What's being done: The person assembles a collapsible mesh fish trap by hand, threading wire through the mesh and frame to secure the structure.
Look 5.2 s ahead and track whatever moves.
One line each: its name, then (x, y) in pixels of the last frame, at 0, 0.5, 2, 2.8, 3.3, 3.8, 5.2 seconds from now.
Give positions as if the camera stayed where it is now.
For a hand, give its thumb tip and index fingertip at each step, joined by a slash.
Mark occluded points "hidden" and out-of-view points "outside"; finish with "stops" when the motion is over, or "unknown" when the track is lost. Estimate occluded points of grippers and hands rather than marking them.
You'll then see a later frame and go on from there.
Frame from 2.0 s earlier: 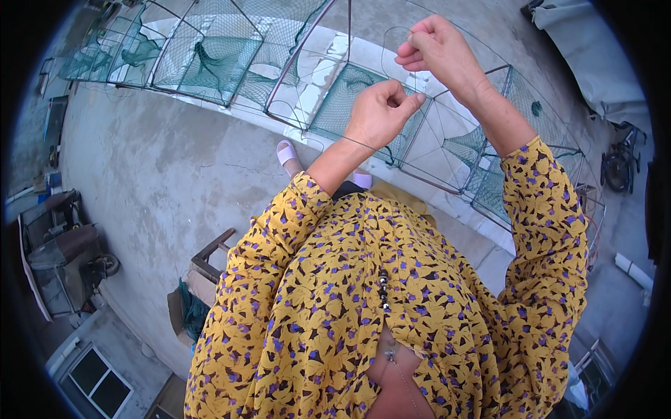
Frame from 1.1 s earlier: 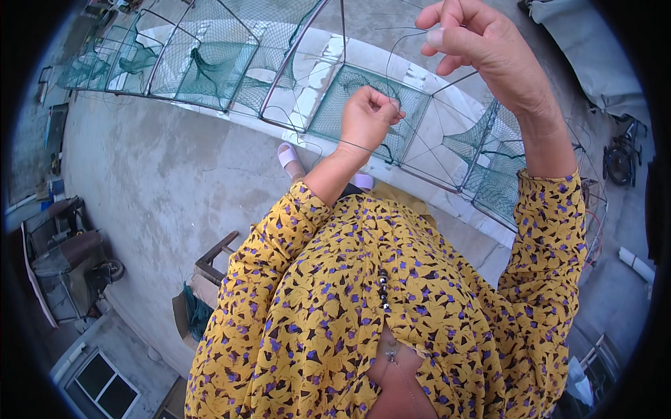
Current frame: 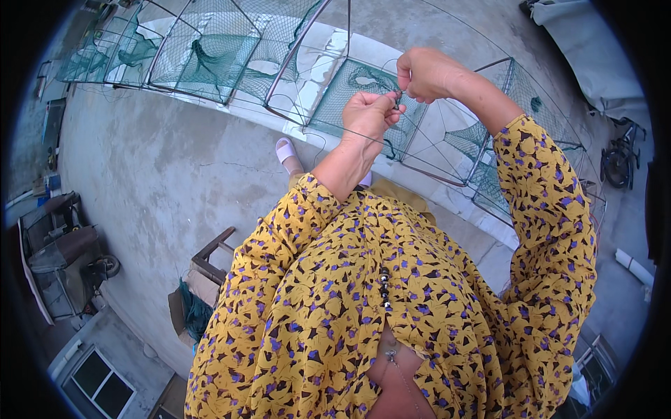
thin green twine: (398, 96) (397, 97) (401, 88) (383, 100) (400, 101) (404, 93) (448, 83)
left hand: (392, 96)/(384, 97) (393, 93)/(385, 97) (403, 102)/(404, 99) (404, 103)/(408, 103) (395, 96)/(402, 101) (409, 102)/(412, 111) (415, 98)/(415, 91)
right hand: (417, 90)/(412, 87) (416, 92)/(411, 89) (396, 70)/(401, 77) (401, 104)/(410, 106) (414, 105)/(403, 99) (406, 84)/(413, 83) (470, 83)/(471, 89)

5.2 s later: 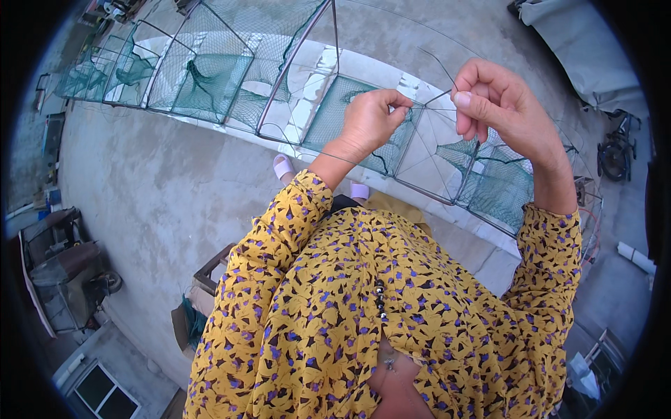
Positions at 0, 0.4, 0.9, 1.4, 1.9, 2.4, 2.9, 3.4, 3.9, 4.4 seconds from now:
thin green twine: (438, 96) (433, 129) (460, 71) (495, 68) (480, 71) (480, 57) (449, 48) (461, 54) (467, 46) (466, 43)
left hand: (406, 111)/(406, 104) (412, 104)/(410, 101) (425, 101)/(425, 93) (469, 71)/(469, 79) (475, 79)/(469, 85) (460, 52)/(465, 73) (469, 60)/(477, 65) (460, 48)/(464, 58) (463, 42)/(469, 53) (462, 44)/(467, 50)
right hand: (459, 99)/(460, 104) (450, 155)/(460, 154) (486, 26)/(480, 30) (514, 47)/(513, 44) (483, 74)/(480, 74) (480, 27)/(480, 31) (453, 56)/(458, 57) (486, 68)/(477, 64) (479, 67)/(473, 63) (478, 66)/(471, 63)

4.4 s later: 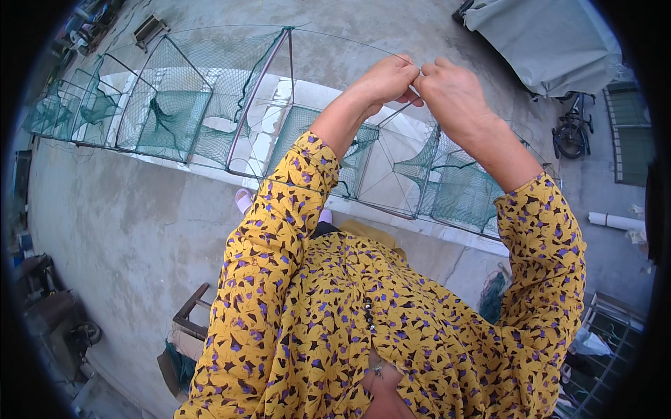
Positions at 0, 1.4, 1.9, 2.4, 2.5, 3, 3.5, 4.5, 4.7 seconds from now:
thin green twine: (420, 73) (436, 91) (456, 91) (416, 98) (416, 99) (412, 89) (412, 84) (454, 91) (449, 90)
left hand: (416, 74)/(420, 79) (423, 96)/(433, 93) (426, 104)/(438, 98) (416, 93)/(417, 106) (414, 93)/(418, 103) (408, 86)/(412, 97) (410, 83)/(413, 96) (426, 95)/(435, 90) (421, 95)/(429, 89)
right hand: (431, 94)/(425, 91) (448, 86)/(448, 79) (477, 90)/(486, 90) (419, 112)/(417, 108) (422, 113)/(418, 111) (421, 105)/(420, 102) (424, 101)/(422, 96) (476, 92)/(483, 91) (473, 89)/(477, 89)

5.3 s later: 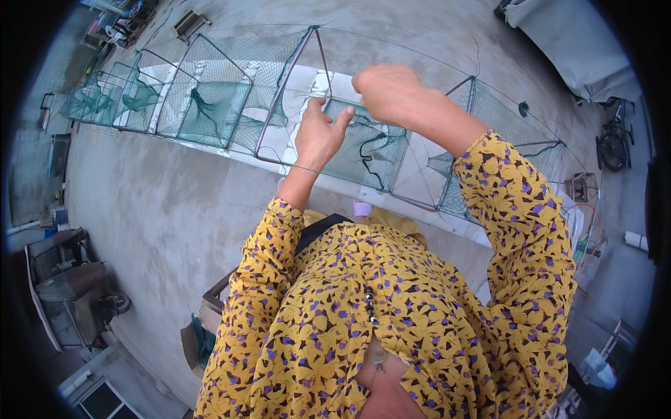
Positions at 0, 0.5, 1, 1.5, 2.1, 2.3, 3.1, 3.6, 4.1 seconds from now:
thin green twine: (344, 75) (335, 91) (332, 99) (323, 94) (282, 163) (284, 161) (398, 143) (378, 98) (336, 106)
left hand: (344, 115)/(324, 106) (339, 97)/(335, 93) (339, 108)/(326, 100) (336, 100)/(332, 101) (323, 103)/(326, 108) (321, 103)/(324, 107) (325, 110)/(321, 111) (328, 107)/(325, 108) (332, 104)/(329, 107)
right hand: (375, 103)/(371, 96) (348, 101)/(339, 97) (345, 99)/(337, 98) (325, 102)/(327, 88) (282, 154)/(299, 146) (287, 151)/(298, 148) (480, 148)/(489, 151) (419, 65)/(427, 73) (344, 108)/(343, 105)

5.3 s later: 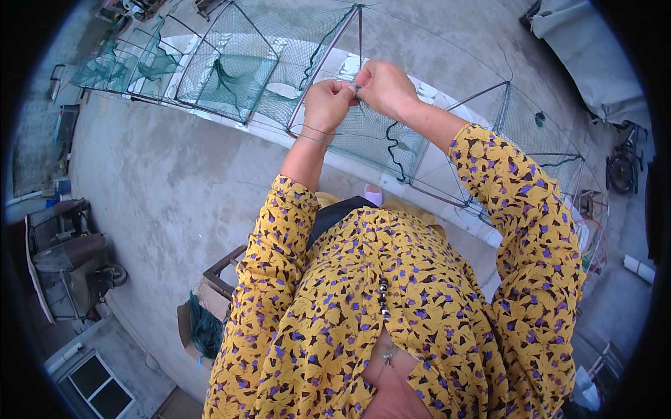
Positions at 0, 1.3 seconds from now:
thin green twine: (356, 90) (340, 64)
left hand: (353, 87)/(355, 90) (349, 77)/(352, 70)
right hand: (362, 92)/(364, 85) (349, 36)/(352, 40)

